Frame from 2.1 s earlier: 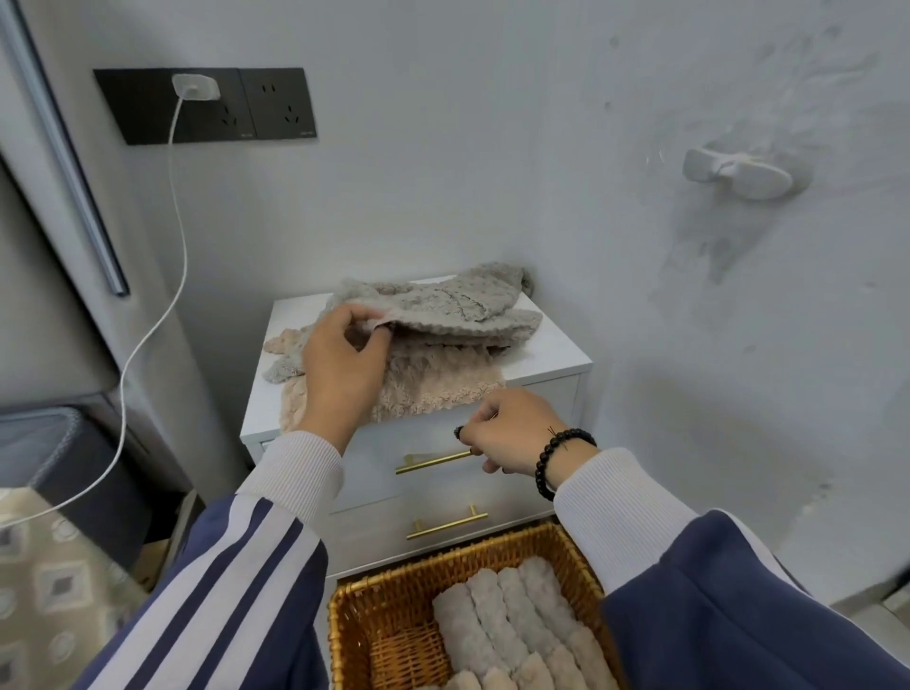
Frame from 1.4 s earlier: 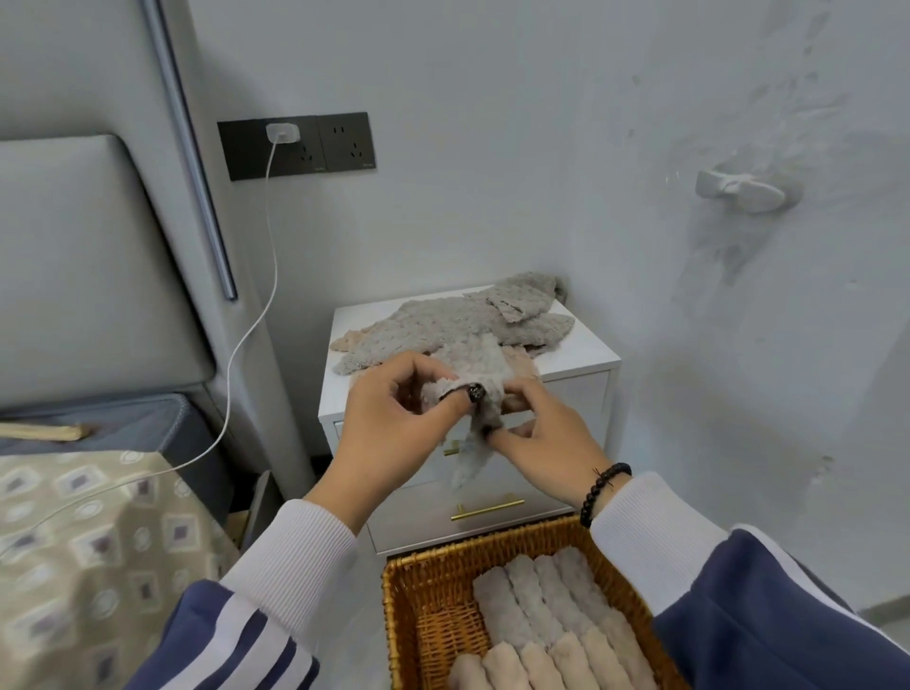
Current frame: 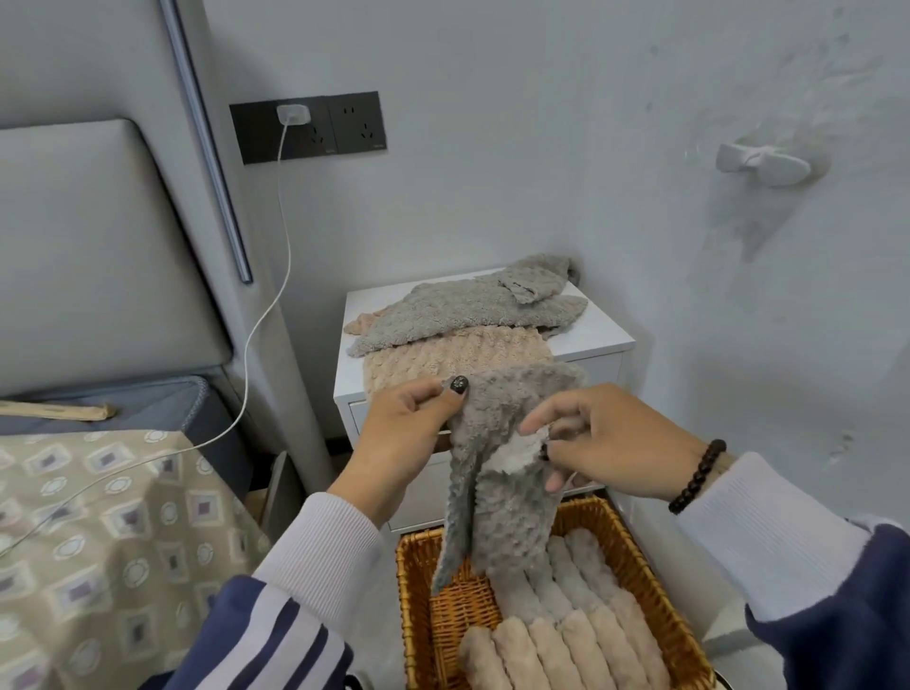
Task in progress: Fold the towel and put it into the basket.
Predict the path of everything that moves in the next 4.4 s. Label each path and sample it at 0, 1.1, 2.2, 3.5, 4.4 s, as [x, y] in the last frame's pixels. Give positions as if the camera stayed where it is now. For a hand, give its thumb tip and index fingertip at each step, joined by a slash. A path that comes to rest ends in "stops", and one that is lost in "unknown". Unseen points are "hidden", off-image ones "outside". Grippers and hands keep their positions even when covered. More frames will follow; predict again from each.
gray textured towel: [500, 462] [493, 464] [489, 443] [504, 453] [515, 444]
left hand: [457, 389]/[470, 406] [474, 392]/[503, 389] [434, 382]/[453, 387] [418, 333]/[421, 349] [459, 383]/[460, 397]
right hand: [545, 442]/[516, 437] [503, 386]/[503, 385] [528, 408]/[540, 388] [551, 455]/[549, 438] [561, 390]/[546, 369]

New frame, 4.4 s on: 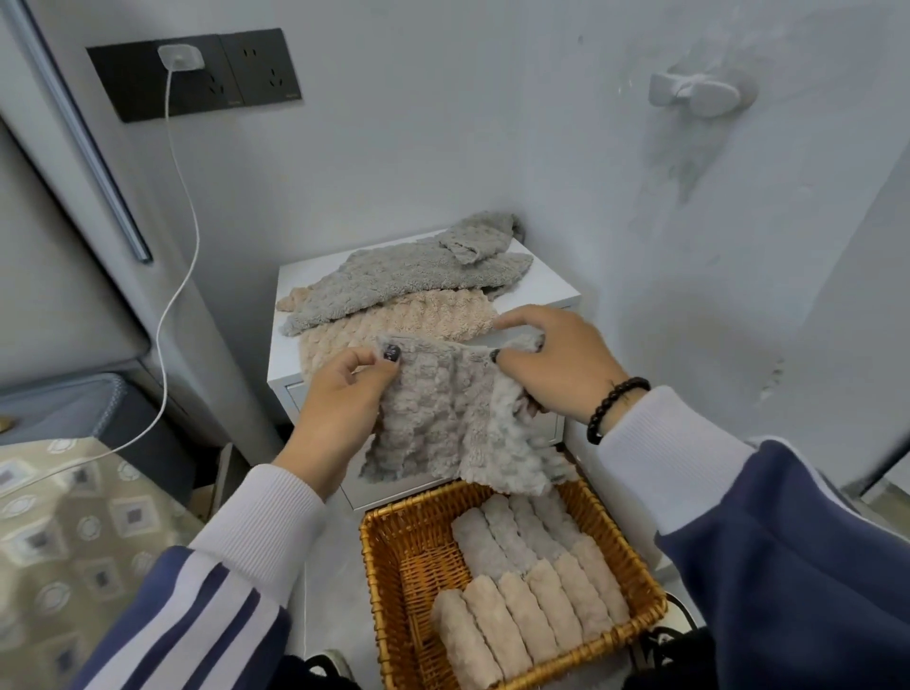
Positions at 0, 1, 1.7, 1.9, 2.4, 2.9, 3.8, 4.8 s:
gray textured towel: [458, 413] [386, 444] [437, 363] [469, 369] [550, 452] [536, 371] [428, 372] [410, 530]
left hand: [394, 353]/[397, 368] [383, 401]/[377, 363] [406, 343]/[404, 313] [424, 351]/[425, 328] [536, 427]/[536, 412] [511, 362]/[514, 359] [374, 402]/[390, 339] [385, 542]/[380, 492]
right hand: [501, 351]/[485, 330] [386, 354]/[394, 341] [452, 358]/[451, 362] [490, 368]/[494, 364] [555, 429]/[541, 404] [571, 329]/[548, 330] [483, 382]/[446, 342] [438, 541]/[444, 507]

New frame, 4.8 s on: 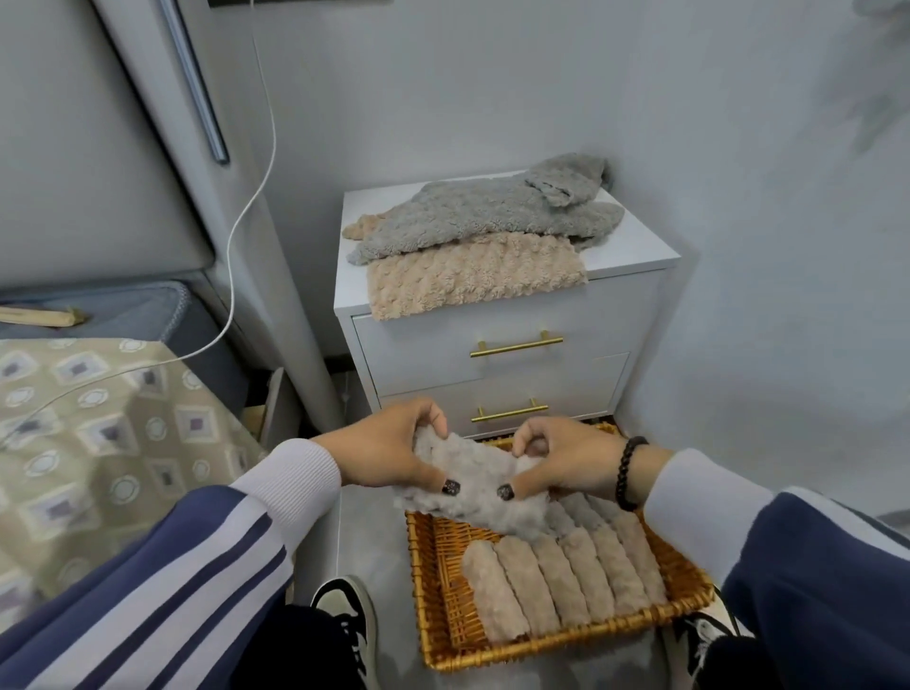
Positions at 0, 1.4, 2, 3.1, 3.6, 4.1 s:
gray textured towel: [476, 481] [486, 510] [488, 510] [498, 498] [515, 514] [515, 514]
left hand: [451, 489]/[447, 438] [460, 487]/[476, 469] [479, 485]/[477, 485] [491, 459]/[490, 459] [489, 404]/[490, 396] [499, 295]/[508, 287]
right hand: [504, 497]/[512, 464] [488, 514]/[491, 497] [484, 551]/[501, 529] [530, 464]/[533, 468] [543, 412]/[538, 414] [542, 271]/[543, 253]

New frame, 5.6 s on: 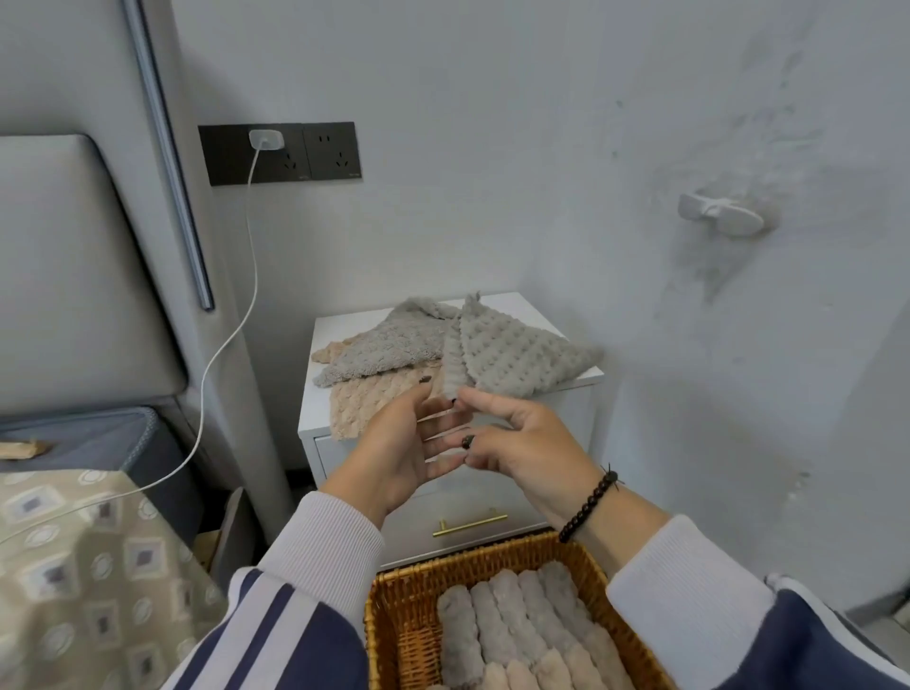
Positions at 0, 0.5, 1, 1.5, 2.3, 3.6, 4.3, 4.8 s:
gray textured towel: [509, 351] [500, 379] [501, 556] [458, 537] [496, 531] [508, 523] [494, 489] [511, 539]
left hand: [436, 387]/[463, 404] [450, 412]/[461, 423] [476, 455]/[505, 444] [412, 428]/[407, 419] [416, 415]/[422, 414] [505, 452]/[512, 432] [444, 418]/[454, 433] [518, 471]/[506, 454]
right hand: [467, 449]/[455, 395] [543, 429]/[535, 397] [507, 449]/[501, 356] [463, 495]/[476, 490] [566, 461]/[556, 462] [518, 426]/[551, 441] [531, 401]/[568, 415] [494, 443]/[517, 414]

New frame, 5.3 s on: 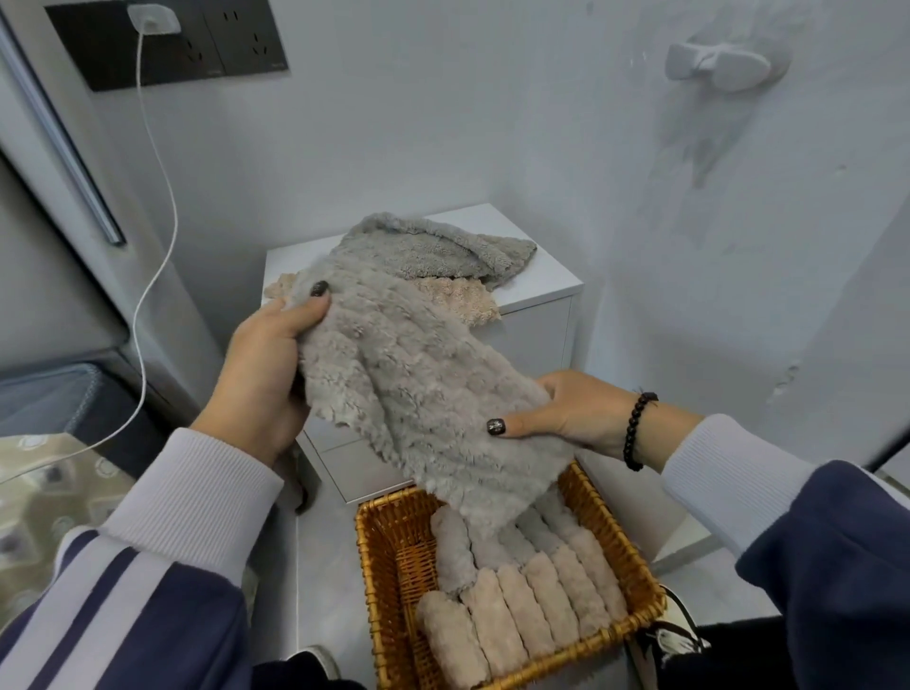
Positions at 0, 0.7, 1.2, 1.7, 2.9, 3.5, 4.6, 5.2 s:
gray textured towel: [427, 391] [460, 420] [461, 413] [442, 392] [455, 377] [426, 374] [393, 532] [413, 532]
left hand: [328, 300]/[342, 290] [385, 372]/[387, 369] [427, 343]/[441, 361] [404, 354]/[412, 338] [405, 374]/[422, 344] [356, 380]/[388, 328] [370, 517]/[391, 492] [397, 554]/[396, 502]
right hand: [490, 429]/[498, 427] [507, 355]/[535, 367] [453, 359]/[445, 326] [473, 354]/[493, 314] [492, 381]/[467, 365] [547, 363]/[478, 330] [396, 561]/[401, 537] [417, 561]/[412, 552]

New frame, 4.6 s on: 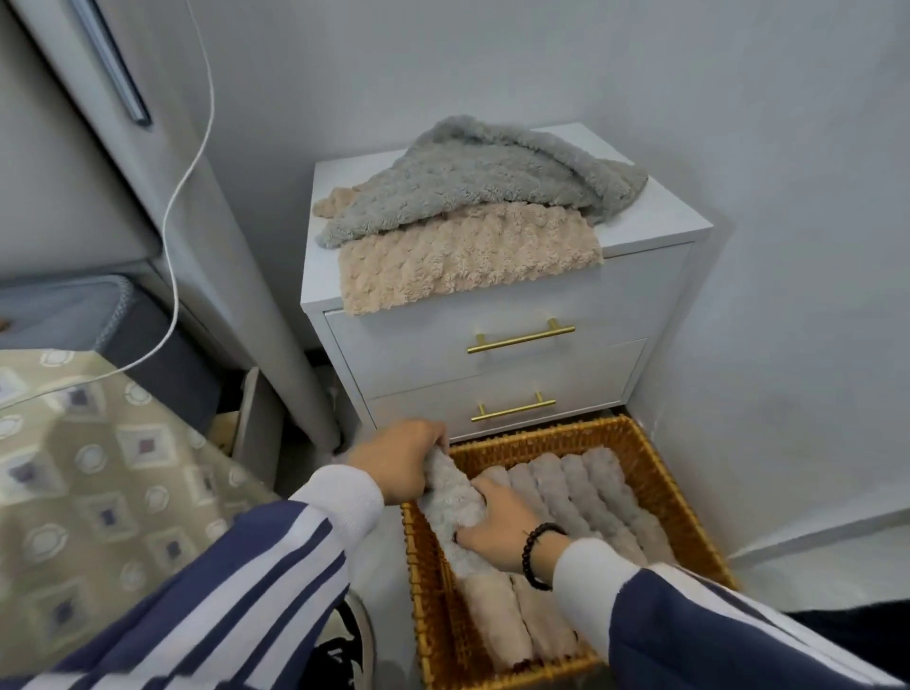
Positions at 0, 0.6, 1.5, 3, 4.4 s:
gray textured towel: [454, 505] [460, 498] [481, 506] [484, 529] [484, 529]
beige textured towel: [466, 253] [466, 253] [466, 253] [466, 253] [489, 182]
left hand: [422, 479]/[447, 455] [441, 515]/[442, 459] [478, 508]/[470, 492] [392, 296]/[369, 297] [413, 139]/[438, 147]
right hand: [449, 531]/[454, 505] [461, 523]/[455, 513] [493, 558]/[491, 535] [518, 322]/[521, 292] [560, 166]/[539, 156]

